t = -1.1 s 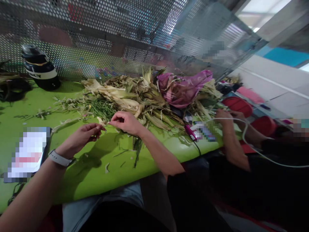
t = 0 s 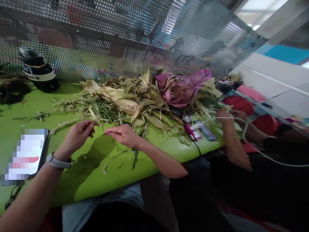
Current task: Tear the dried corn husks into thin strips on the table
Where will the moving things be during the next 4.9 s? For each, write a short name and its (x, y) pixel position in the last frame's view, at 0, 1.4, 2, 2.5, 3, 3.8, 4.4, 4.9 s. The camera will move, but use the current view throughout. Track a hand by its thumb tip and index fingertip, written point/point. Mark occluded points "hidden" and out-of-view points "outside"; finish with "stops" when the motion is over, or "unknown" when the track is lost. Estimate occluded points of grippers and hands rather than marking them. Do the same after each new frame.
small sprig of pale corn husk strips: (94, 119) (95, 118) (99, 119) (115, 134) (91, 114) (90, 115) (96, 116) (96, 116)
left hand: (95, 125)/(95, 130) (98, 124)/(95, 129) (98, 127)/(97, 132) (106, 139)/(111, 141) (92, 123)/(92, 123) (90, 121)/(89, 121) (98, 125)/(98, 126) (98, 125)/(98, 130)
right hand: (108, 134)/(103, 134) (112, 125)/(110, 121) (106, 130)/(106, 134) (106, 125)/(108, 126) (103, 132)/(100, 132) (106, 139)/(103, 134) (95, 120)/(98, 126) (98, 122)/(97, 127)

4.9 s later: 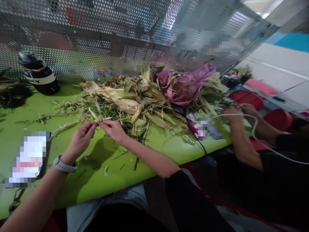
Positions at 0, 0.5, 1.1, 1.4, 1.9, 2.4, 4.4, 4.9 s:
small sprig of pale corn husk strips: (95, 117) (90, 117) (103, 127) (108, 128) (111, 131) (80, 110) (101, 123) (99, 121)
left hand: (97, 126)/(97, 131) (90, 123)/(90, 124) (100, 130)/(101, 131) (103, 133)/(106, 133) (104, 138)/(107, 137) (80, 121)/(75, 122) (99, 127)/(97, 130) (97, 127)/(98, 128)
right hand: (97, 123)/(97, 128) (98, 129)/(97, 131) (104, 124)/(103, 126) (107, 120)/(107, 124) (108, 125)/(107, 126) (105, 127)/(107, 130) (101, 131)/(103, 133) (100, 129)/(100, 132)

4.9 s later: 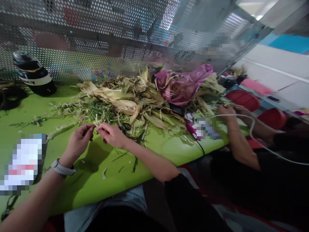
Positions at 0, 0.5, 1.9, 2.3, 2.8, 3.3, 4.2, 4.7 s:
small sprig of pale corn husk strips: (97, 122) (98, 123) (88, 118) (91, 119) (95, 122) (97, 121) (95, 127) (104, 138)
left hand: (95, 129)/(96, 130) (94, 130)/(96, 129) (86, 125)/(86, 125) (90, 127)/(92, 128) (92, 125)/(93, 125) (95, 128)/(95, 127) (98, 135)/(99, 129) (107, 141)/(106, 143)
right hand: (97, 131)/(98, 134) (98, 138)/(98, 140) (97, 137)/(99, 138) (90, 139)/(95, 142) (95, 128)/(101, 131) (92, 137)/(93, 131) (100, 128)/(102, 132) (104, 126)/(108, 130)

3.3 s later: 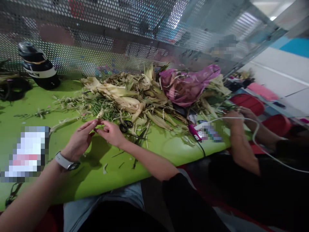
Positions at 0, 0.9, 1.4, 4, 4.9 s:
small sprig of pale corn husk strips: (99, 117) (98, 122) (106, 134) (107, 137) (108, 136)
left hand: (97, 123)/(98, 122) (100, 130)/(101, 124) (109, 137)/(108, 138) (112, 136)/(108, 142) (112, 135)/(108, 140)
right hand: (94, 132)/(96, 126) (103, 123)/(105, 127) (107, 122)/(110, 125) (113, 135)/(112, 135) (115, 135)/(113, 136)

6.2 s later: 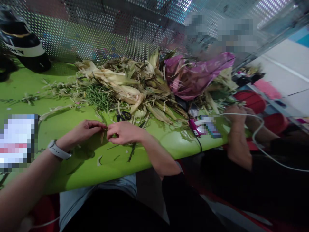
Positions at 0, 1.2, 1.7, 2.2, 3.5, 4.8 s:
left hand: (104, 128)/(107, 130) (102, 133)/(104, 132) (99, 131)/(103, 130) (100, 130)/(100, 132) (103, 128)/(99, 128) (99, 130)/(101, 130)
right hand: (111, 139)/(109, 142) (108, 134)/(102, 130) (110, 131)/(103, 128) (110, 130)/(105, 128) (106, 128)/(101, 123) (108, 130)/(104, 126)

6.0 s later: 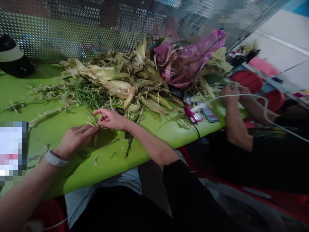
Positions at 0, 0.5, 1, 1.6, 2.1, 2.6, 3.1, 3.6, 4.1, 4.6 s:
small sprig of pale corn husk strips: (95, 128) (96, 123) (99, 125) (97, 125) (98, 125) (97, 123) (99, 123) (99, 123) (97, 119) (92, 119)
left hand: (93, 133)/(98, 130) (103, 135)/(99, 129) (98, 132)/(102, 129) (101, 134)/(102, 133) (98, 128)/(99, 129) (98, 128)/(98, 131) (97, 126)/(99, 128) (94, 125)/(96, 125) (90, 122)/(91, 124) unknown
right hand: (98, 124)/(94, 116) (101, 119)/(95, 114) (111, 127)/(108, 127) (98, 127)/(98, 126) (104, 129)/(101, 124) (103, 129)/(104, 128) (108, 128)/(107, 124) (113, 122)/(111, 124) (110, 112)/(111, 112) (100, 117)/(102, 117)

